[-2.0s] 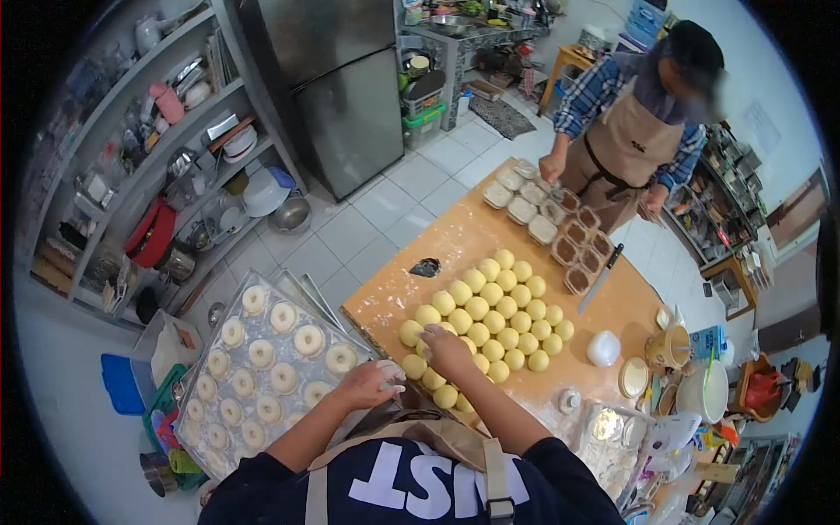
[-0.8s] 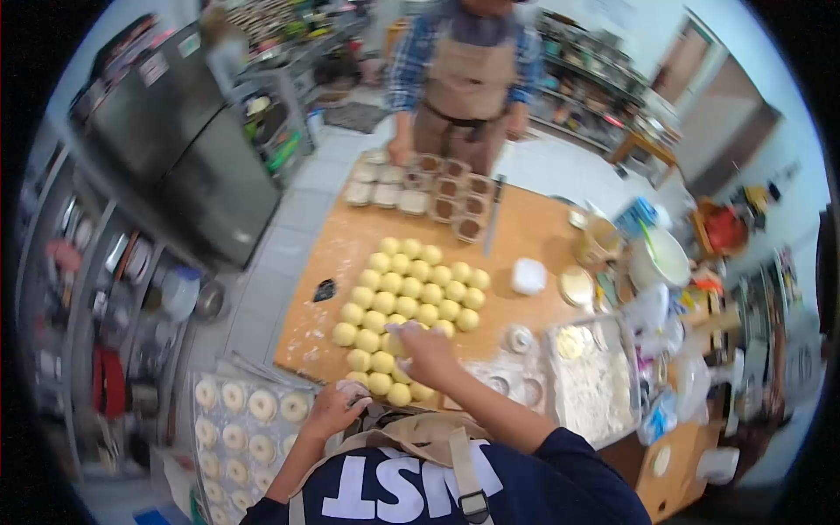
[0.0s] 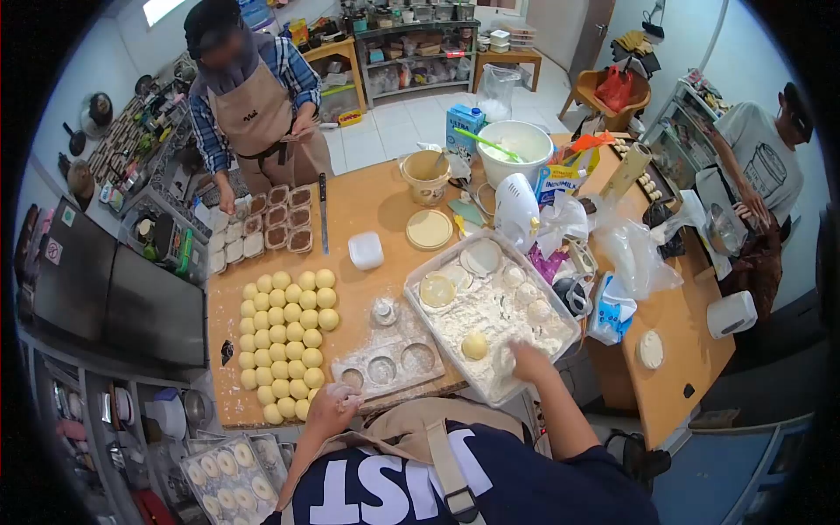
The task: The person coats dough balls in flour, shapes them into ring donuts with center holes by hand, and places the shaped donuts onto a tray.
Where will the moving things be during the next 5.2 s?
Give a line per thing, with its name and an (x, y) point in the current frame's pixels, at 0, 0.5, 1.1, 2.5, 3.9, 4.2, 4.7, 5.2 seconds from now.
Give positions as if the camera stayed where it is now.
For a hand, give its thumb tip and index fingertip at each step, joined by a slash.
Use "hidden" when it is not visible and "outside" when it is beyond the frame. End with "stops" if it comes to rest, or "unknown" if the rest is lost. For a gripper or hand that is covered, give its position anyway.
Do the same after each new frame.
dough ball: (474, 346) (473, 344) (487, 347) (538, 316) hidden hidden (534, 306) (548, 333)
flour-coated dough ball: (539, 312) (539, 312) (539, 312) (539, 312) (539, 312) (539, 312) (539, 312) (512, 338)
left hand: (360, 401)/(356, 393) (359, 413)/(353, 403) (368, 412)/(361, 402) (375, 416)/(368, 407) (372, 422)/(366, 412) stops
right hand: (514, 368)/(504, 344) (492, 346)/(488, 332) (493, 361)/(482, 349) (548, 337)/(544, 323) (513, 310)/(522, 294) (525, 310)/(533, 298) (527, 313)/(530, 300) (511, 348)/(508, 329)

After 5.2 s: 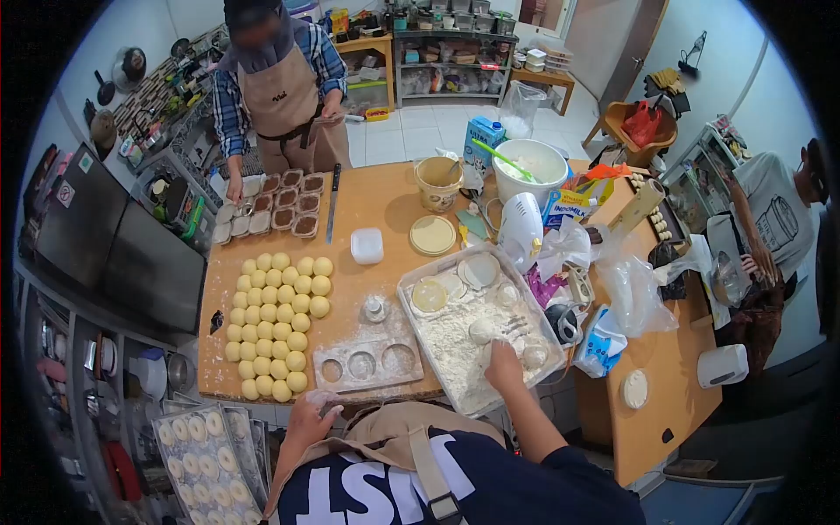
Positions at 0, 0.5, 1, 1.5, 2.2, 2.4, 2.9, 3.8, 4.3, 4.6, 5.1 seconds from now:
flour-coated dough ball: (482, 331) (482, 331) (482, 331) (482, 331) (482, 331) (482, 331) (482, 331) (509, 311) (518, 316) stops
flour-coated dough ball: (490, 353) (524, 329) (523, 329) (523, 329) (525, 336) (529, 343) hidden hidden (527, 337) stops
right hand: (493, 365)/(494, 346) (529, 350)/(538, 331) (505, 379)/(501, 365) (530, 364)/(534, 349) (524, 360)/(517, 340) (525, 362)/(519, 342) (527, 347)/(522, 328) (493, 323)/(493, 305) (470, 326)/(483, 309) (444, 350)/(451, 326) (455, 354)/(458, 337)

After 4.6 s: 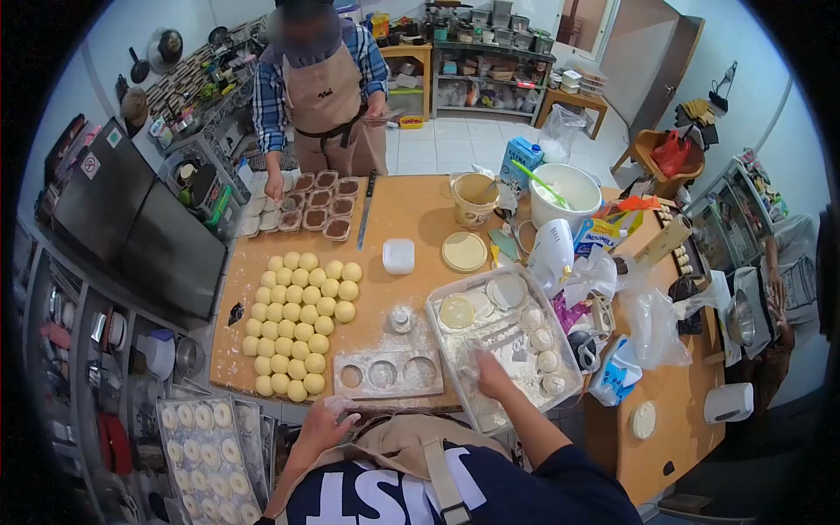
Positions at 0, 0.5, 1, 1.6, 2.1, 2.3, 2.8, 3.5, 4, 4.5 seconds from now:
dough ball: (251, 345) (251, 345) (251, 345) (248, 349) (238, 346) (231, 341) (422, 326) (485, 356) (485, 356) (490, 368)
left hand: (357, 418)/(351, 408) (348, 409)/(340, 398) (281, 397)/(278, 386) (240, 432)/(238, 423) (238, 427)/(236, 420) (246, 423)/(243, 415) (285, 395)/(284, 385) (366, 408)/(362, 398) (371, 410)/(368, 401) (378, 410)/(376, 400)
right hand: (467, 367)/(475, 344) (477, 372)/(481, 355) (437, 329)/(438, 303) (248, 352)/(241, 348) (241, 352)/(231, 345) (234, 354)/(220, 341) (414, 339)/(425, 303) (488, 408)/(485, 389) (499, 353)/(501, 340) (490, 390)/(486, 365)

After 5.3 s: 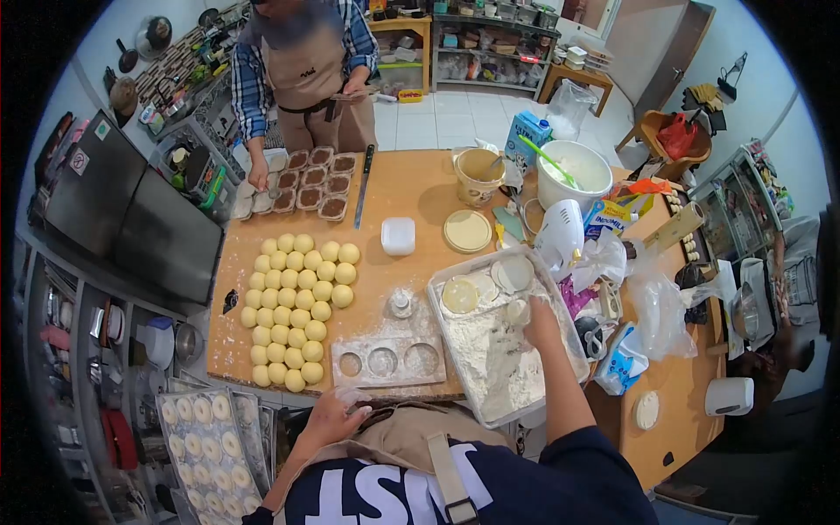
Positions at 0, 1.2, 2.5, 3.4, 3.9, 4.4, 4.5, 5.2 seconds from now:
dough ball: (248, 316) (248, 316) (250, 317) (240, 308) (481, 353) (480, 357) (480, 357) (517, 339)
left hand: (369, 409)/(364, 399) (364, 406)/(363, 394) (237, 429)/(234, 419) (247, 418)/(246, 410) (311, 395)/(309, 384) (360, 409)/(360, 398) (363, 411)/(361, 400) (370, 411)/(367, 399)
right hand: (531, 323)/(530, 299) (540, 316)/(535, 302) (248, 323)/(237, 317) (235, 320)/(225, 298) (482, 369)/(483, 342) (492, 394)/(489, 376) (504, 377)/(499, 363) (529, 352)/(523, 325)

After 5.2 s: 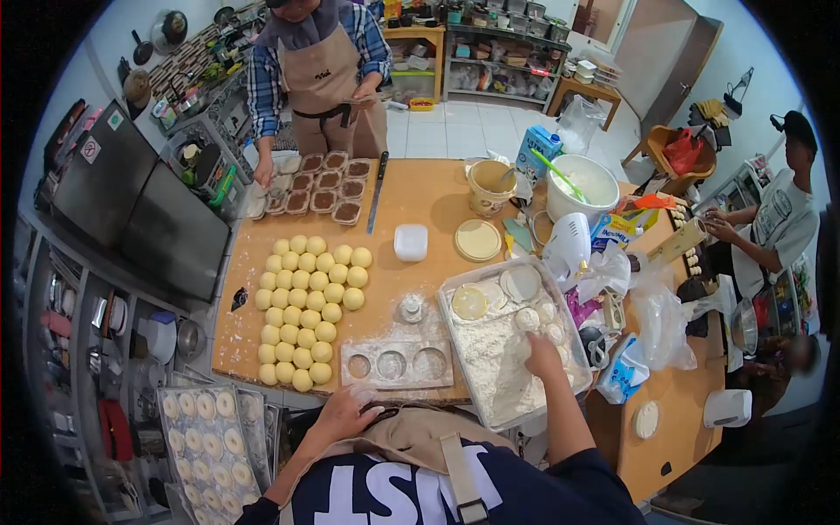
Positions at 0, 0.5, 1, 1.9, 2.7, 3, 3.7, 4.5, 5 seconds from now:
dough ball: (262, 299) (262, 299) (262, 299) (261, 300) (323, 286) (491, 346) (481, 354) (531, 357) (542, 358)
left hand: (380, 411)/(378, 400) (371, 410)/(370, 398) (298, 402)/(297, 391) (232, 426)/(230, 417) (277, 399)/(274, 388) (343, 393)/(343, 380) (386, 411)/(384, 400) (397, 409)/(395, 398) (395, 410)/(395, 398)
right hand: (534, 359)/(530, 333) (544, 356)/(545, 335) (410, 321)/(411, 304) (261, 304)/(256, 299) (323, 301)/(320, 270) (491, 358)/(490, 331) (498, 376)/(494, 361) (534, 373)/(532, 350) (553, 368)/(551, 348)

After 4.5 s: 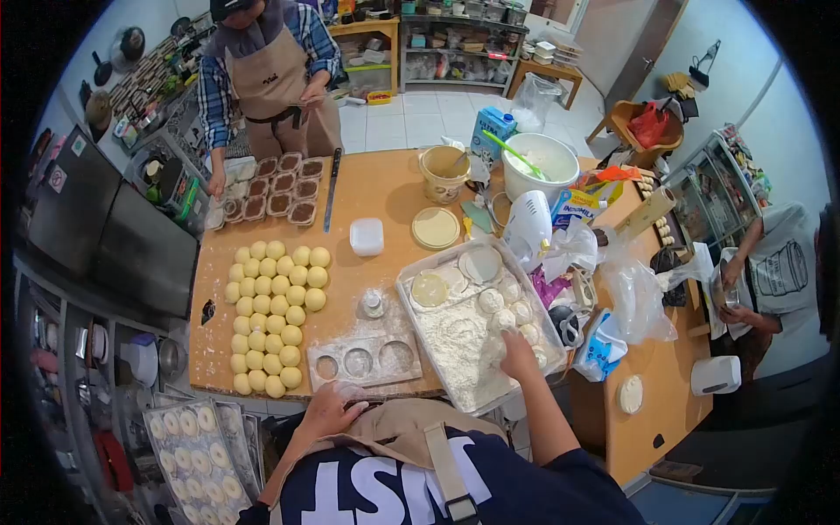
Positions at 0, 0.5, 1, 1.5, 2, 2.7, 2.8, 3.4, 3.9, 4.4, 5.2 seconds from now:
dough ball: (232, 293) (232, 293) (232, 293) (232, 293) (233, 292) (213, 278) (206, 272) (457, 341) (453, 350) (456, 346) (518, 363)
left hand: (365, 407)/(362, 396) (362, 408)/(361, 396) (341, 413)/(338, 403) (263, 422)/(262, 412) (225, 439)/(221, 430) (227, 430)/(224, 422) (229, 427)/(226, 417) (308, 399)/(305, 388) (363, 412)/(360, 400) (366, 417)/(364, 404) (371, 411)/(372, 398)
right hand: (505, 358)/(500, 335) (524, 351)/(519, 331) (514, 353)/(511, 344) (287, 318)/(276, 299) (233, 298)/(225, 291) (213, 290)/(203, 271) (203, 284)/(195, 259) (456, 354)/(455, 324) (465, 400)/(456, 379) (457, 368)/(444, 345) (535, 368)/(531, 352)

